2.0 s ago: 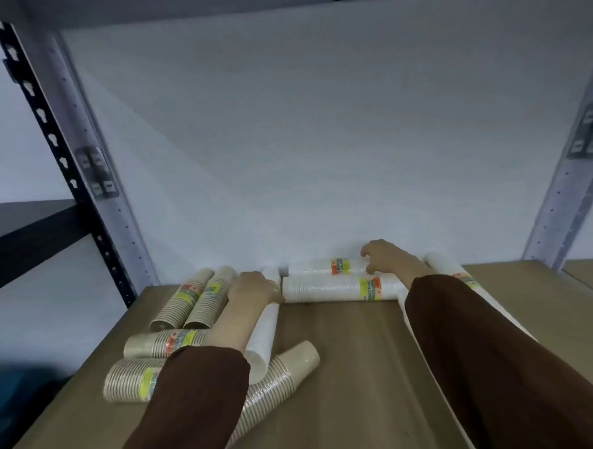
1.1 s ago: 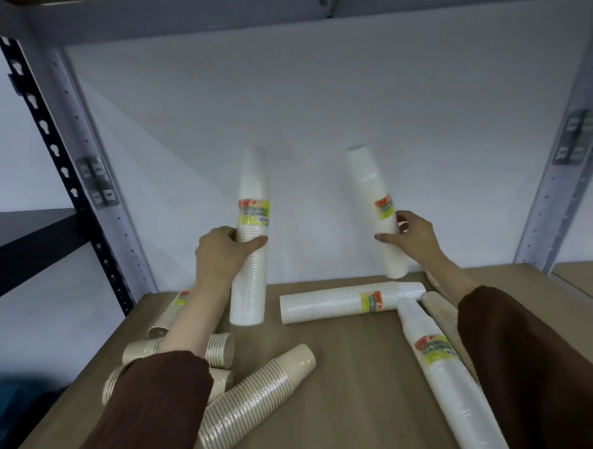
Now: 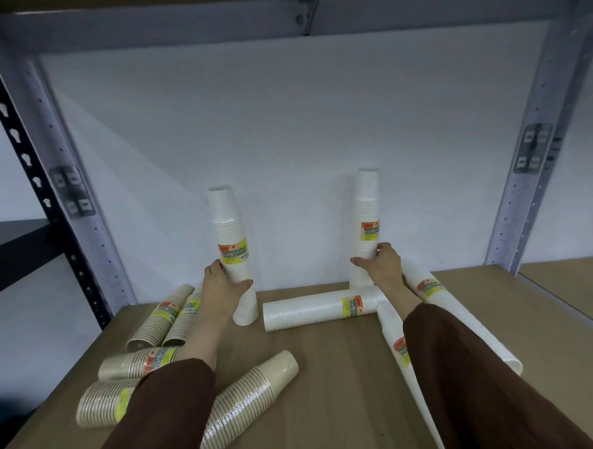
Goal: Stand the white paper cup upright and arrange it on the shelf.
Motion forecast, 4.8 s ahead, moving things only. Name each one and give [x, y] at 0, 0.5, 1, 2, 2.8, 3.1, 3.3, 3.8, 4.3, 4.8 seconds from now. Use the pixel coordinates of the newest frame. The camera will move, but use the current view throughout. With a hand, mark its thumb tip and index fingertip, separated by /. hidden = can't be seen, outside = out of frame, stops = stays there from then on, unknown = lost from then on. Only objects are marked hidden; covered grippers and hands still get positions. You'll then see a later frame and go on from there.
white paper cup stack: [324, 307] [324, 307] [328, 307] [330, 259] stops
wide white paper cup stack: [456, 310] [456, 310] [457, 319] [514, 260] [510, 256] stops
wide white paper cup stack: [404, 359] [404, 359] [404, 359] [404, 359] [404, 359] [404, 359] [425, 390] [399, 274] [404, 281] [405, 280]
brown paper cup stack: [433, 337] [433, 337] [433, 337] [433, 337] [433, 337] [433, 337] [433, 338] [467, 287] [467, 306] [466, 308]
left hand: [249, 282]/[225, 265] [294, 280]/[286, 261] [335, 314]/[335, 288] [337, 271]/[316, 258] [324, 302]/[303, 290] [406, 334]/[381, 347] [438, 356]/[406, 356] [425, 278]/[395, 262] [429, 291]/[394, 266] [412, 321]/[377, 283]
right hand: [351, 259]/[375, 248] [430, 281]/[447, 285] [445, 324]/[459, 318] [501, 298]/[527, 289] [497, 332]/[508, 343] [442, 331]/[459, 347] [428, 338]/[449, 340] [456, 312]/[483, 301] [449, 331]/[480, 317] [457, 346]/[486, 332]

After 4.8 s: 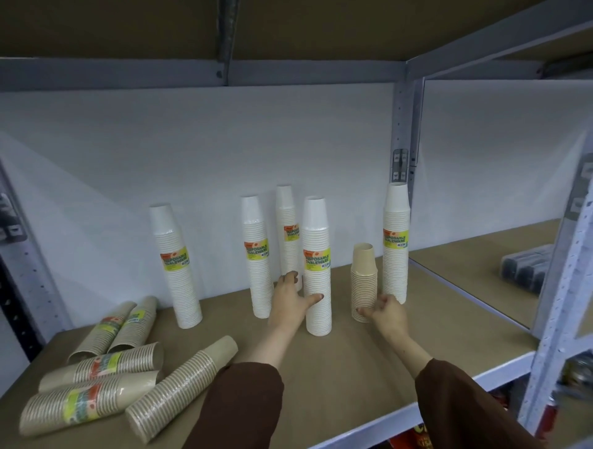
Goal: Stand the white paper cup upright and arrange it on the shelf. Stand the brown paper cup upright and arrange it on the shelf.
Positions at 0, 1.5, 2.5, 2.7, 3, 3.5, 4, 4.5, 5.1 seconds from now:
brown paper cup stack: [364, 282] [338, 304] stops
brown paper cup stack: [103, 331] [103, 331] [98, 327] [78, 311] [67, 320] [68, 325] [55, 324] stops
brown paper cup stack: [134, 326] [134, 326] [133, 321] [129, 303] stops
wide brown paper cup stack: [87, 403] [87, 403] [87, 403] [87, 403] [87, 403] [87, 403] [87, 403] [98, 402] [104, 401]
brown paper cup stack: [181, 388] [181, 388] [181, 388] [181, 388] [181, 388] [181, 388] [181, 388] [184, 396] [195, 387]
left hand: [321, 293]/[296, 271] [78, 349]/[75, 333] [110, 329]/[95, 329] [90, 323]/[74, 321] [90, 334]/[58, 329] [84, 349]/[59, 337] [92, 377]/[89, 356] [86, 422]/[101, 364] [91, 423]/[98, 371]
right hand: [358, 310]/[379, 299] [183, 331]/[191, 331] [121, 323]/[144, 323] [118, 316]/[136, 303] [122, 322]/[144, 296] [124, 326]/[145, 303] [168, 342]/[157, 340] [198, 391]/[172, 379] [184, 355]/[208, 363]

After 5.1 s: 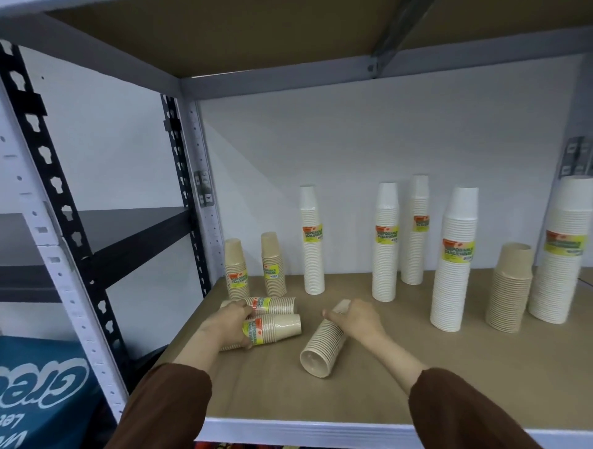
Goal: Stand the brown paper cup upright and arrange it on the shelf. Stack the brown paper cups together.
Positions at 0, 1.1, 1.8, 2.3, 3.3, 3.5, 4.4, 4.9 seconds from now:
brown paper cup stack: [263, 305] [263, 305] [263, 305] [259, 310] [294, 289] stops
wide brown paper cup stack: [262, 330] [226, 304] stops
brown paper cup stack: [328, 341] [352, 288] stops
left hand: [253, 342]/[255, 308] [240, 316]/[213, 310] [232, 351]/[205, 339] [229, 348]/[212, 343] [227, 350]/[211, 345] [227, 350]/[212, 343] [236, 355]/[232, 358] [264, 358]/[269, 355]
right hand: [321, 311]/[340, 324] [340, 295]/[361, 271] [346, 320]/[360, 318] [264, 307]/[269, 280] [282, 308]/[304, 293] [284, 310]/[306, 296] [310, 337]/[307, 328] [318, 315]/[318, 309]

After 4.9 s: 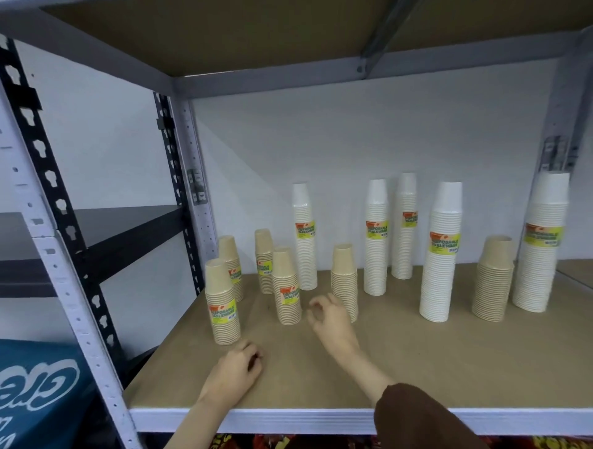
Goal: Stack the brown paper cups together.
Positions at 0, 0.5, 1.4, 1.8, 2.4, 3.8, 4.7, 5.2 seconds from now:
brown paper cup stack: [493, 279] [493, 279] [493, 279] [493, 279] [493, 279] [516, 277] [506, 275] [507, 277]
brown paper cup stack: [344, 282] [344, 285] [348, 289] [346, 290] [344, 291] [360, 285] stops
left hand: [258, 351]/[263, 348] [323, 343]/[319, 338] [326, 333]/[322, 330] [325, 333]/[322, 328] [326, 333]/[324, 330] [449, 343]/[445, 339] [472, 339]/[467, 334] [472, 339]/[469, 334]
right hand: [311, 308]/[311, 302] [330, 243]/[346, 225] [347, 254]/[338, 248] [331, 253]/[339, 240] [334, 253]/[334, 243] [504, 237]/[498, 230] [499, 242]/[494, 237] [498, 243]/[500, 237]

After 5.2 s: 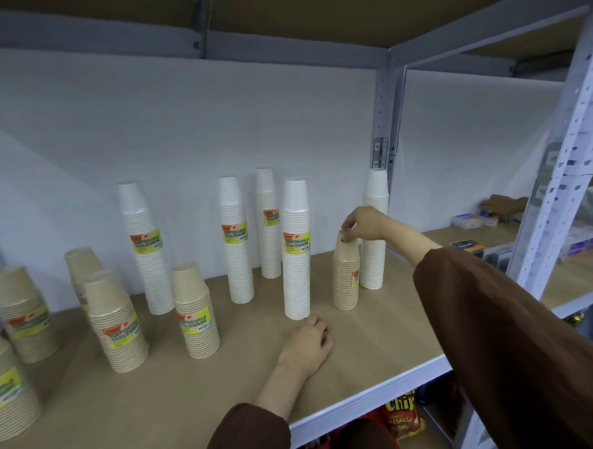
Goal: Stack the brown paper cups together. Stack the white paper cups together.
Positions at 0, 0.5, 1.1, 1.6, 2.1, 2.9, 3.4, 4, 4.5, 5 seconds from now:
white paper cup stack: [235, 240] [235, 240] [235, 240] [235, 240] [235, 240] [237, 242] [237, 242] [246, 253] stops
wide white paper cup stack: [296, 249] [296, 249] [296, 249] [296, 249] [296, 249] [298, 249] [299, 246] [279, 242] stops
left hand: [328, 330]/[327, 324] [327, 331]/[326, 325] [327, 331]/[325, 326] [328, 330]/[326, 324] [322, 319]/[321, 316] [240, 181]/[212, 173] [242, 185]/[225, 189] [247, 189]/[234, 191] [249, 189]/[232, 193] [251, 203]/[234, 192]
right hand: [341, 236]/[344, 229] [336, 237]/[344, 235] [337, 235]/[348, 231] [337, 234]/[347, 230] [336, 221]/[339, 216] [286, 188]/[307, 184] [286, 190]/[297, 191] [270, 188]/[278, 186] [262, 188]/[273, 185] [268, 200]/[280, 195]

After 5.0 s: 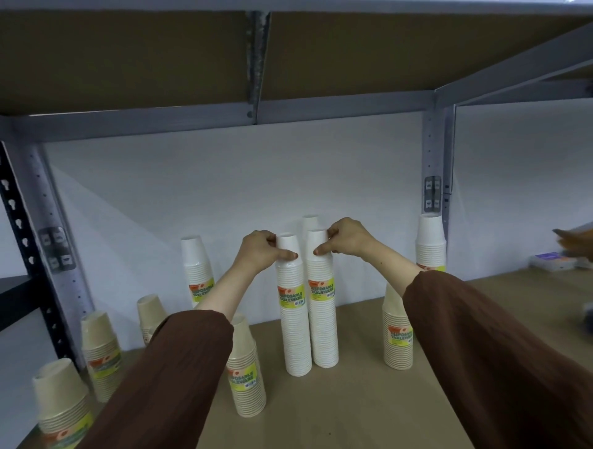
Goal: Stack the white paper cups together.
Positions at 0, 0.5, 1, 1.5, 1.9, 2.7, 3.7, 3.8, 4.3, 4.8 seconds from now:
white paper cup stack: [197, 276] [197, 276] [197, 276] [203, 286] [207, 281] [179, 296] [256, 419] [294, 410] [324, 358] [321, 348]
white paper cup stack: [309, 224] [309, 224] [309, 224] [309, 226] [309, 228] [347, 268] [338, 312] [337, 314] stops
left hand: [296, 255]/[281, 244] [295, 253]/[277, 238] [263, 224]/[253, 223] [207, 235]/[178, 221] [204, 241]/[183, 237] [193, 228]/[178, 235] [279, 207]/[258, 210] [295, 219]/[276, 221] [313, 247]/[291, 247] [309, 253]/[286, 243]
right hand: [313, 252]/[325, 245] [309, 253]/[321, 246] [320, 218]/[331, 225] [309, 217]/[322, 208] [302, 225]/[315, 217] [335, 208]/[352, 207] [319, 230]/[336, 225] [317, 235]/[335, 230] [316, 244]/[335, 239] [319, 250]/[334, 240]

